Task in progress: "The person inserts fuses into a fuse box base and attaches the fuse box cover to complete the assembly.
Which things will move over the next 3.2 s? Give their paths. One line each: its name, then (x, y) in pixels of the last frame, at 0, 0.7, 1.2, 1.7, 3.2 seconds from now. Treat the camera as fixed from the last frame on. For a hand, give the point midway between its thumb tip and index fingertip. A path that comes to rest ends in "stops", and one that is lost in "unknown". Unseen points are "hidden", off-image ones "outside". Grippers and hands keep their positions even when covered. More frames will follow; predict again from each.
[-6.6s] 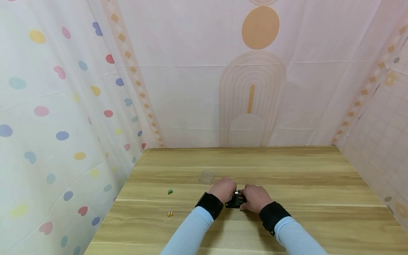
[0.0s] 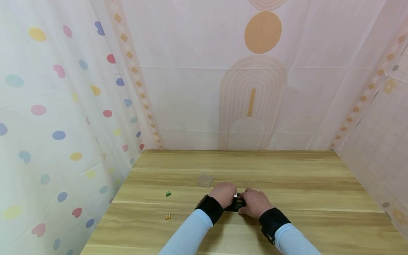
left hand: (222, 196) (218, 197) (213, 195) (207, 192) (177, 185)
right hand: (230, 205) (234, 206) (236, 203) (237, 203) (240, 203)

